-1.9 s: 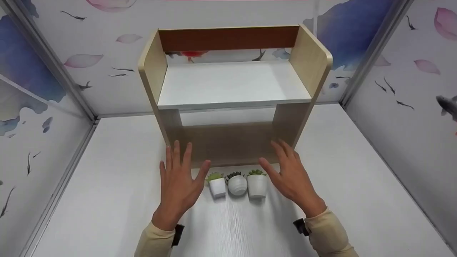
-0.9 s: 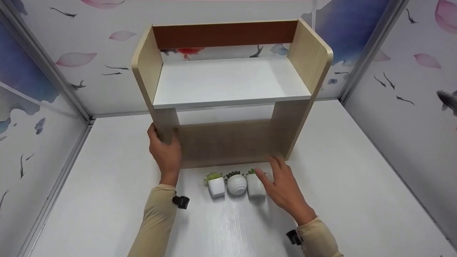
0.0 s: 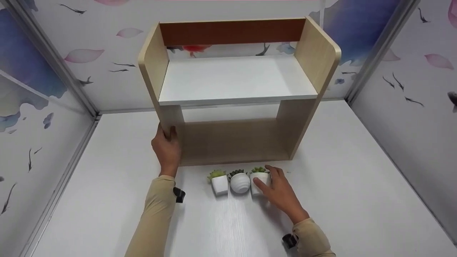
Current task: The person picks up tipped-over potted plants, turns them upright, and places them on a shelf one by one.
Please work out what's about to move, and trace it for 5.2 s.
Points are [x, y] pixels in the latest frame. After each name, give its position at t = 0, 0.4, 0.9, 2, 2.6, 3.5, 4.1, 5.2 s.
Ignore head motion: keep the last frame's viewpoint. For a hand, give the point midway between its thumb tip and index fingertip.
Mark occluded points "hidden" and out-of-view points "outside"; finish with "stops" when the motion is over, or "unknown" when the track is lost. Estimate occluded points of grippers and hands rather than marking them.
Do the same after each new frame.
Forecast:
green succulent in tapered white pot: [260, 181] [260, 181] [264, 179] [267, 179] [267, 179] [274, 164] [291, 135] [298, 50]
right hand: [263, 173] [263, 174] [267, 174] [270, 178] [270, 180] [275, 165] [292, 135] [298, 52]

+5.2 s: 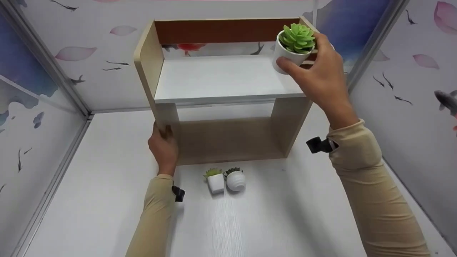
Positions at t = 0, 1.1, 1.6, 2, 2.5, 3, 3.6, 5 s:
green succulent in tapered white pot: [293, 48] [282, 69] stops
right hand: [293, 51] [283, 72] [282, 76] [295, 65] [285, 82] [262, 119] [249, 144] [237, 172]

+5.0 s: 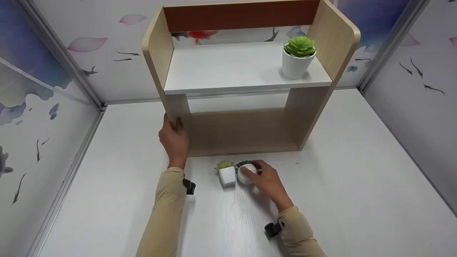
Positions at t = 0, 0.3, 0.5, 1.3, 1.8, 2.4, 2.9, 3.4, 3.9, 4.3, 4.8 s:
right hand: [249, 165] [249, 165] [249, 165] [250, 169] [250, 171] [251, 174] [251, 176] [253, 183] [254, 184] [254, 183] [251, 176]

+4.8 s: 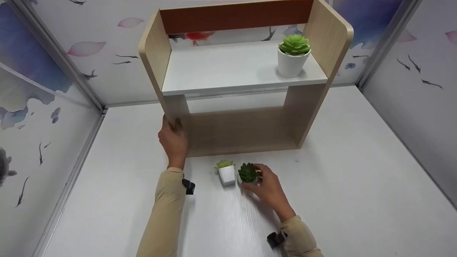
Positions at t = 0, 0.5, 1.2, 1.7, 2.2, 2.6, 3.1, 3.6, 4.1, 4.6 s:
dark green succulent in round white pot: [248, 174] [248, 172] [255, 139] [260, 99] [256, 56] [254, 41] [252, 58] [251, 62] stops
right hand: [250, 175] [250, 172] [257, 141] [260, 101] [254, 61] [252, 45] [250, 58] [251, 64] [258, 60] [260, 75]

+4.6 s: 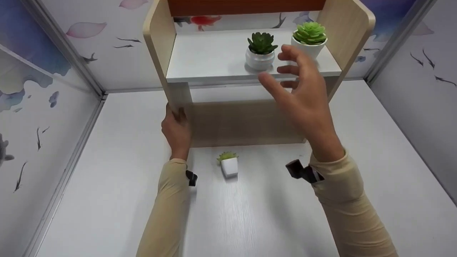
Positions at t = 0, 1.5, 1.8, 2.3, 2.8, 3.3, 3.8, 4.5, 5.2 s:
right hand: [273, 63] [235, 157] [233, 160] [233, 162] [234, 162] [235, 164] [236, 164] [235, 167] [235, 170]

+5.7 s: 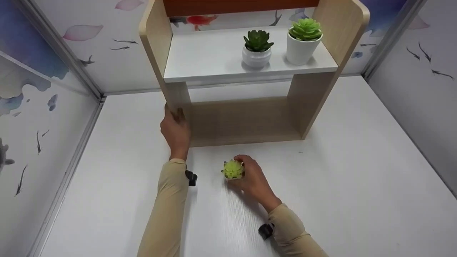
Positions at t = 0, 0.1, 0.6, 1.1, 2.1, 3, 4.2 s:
yellow-green succulent in square white pot: [233, 171] [233, 171] [233, 171] [233, 170] [231, 113] [213, 36] [204, 52]
right hand: [235, 170] [235, 170] [235, 172] [236, 171] [230, 116] [213, 40] [209, 56]

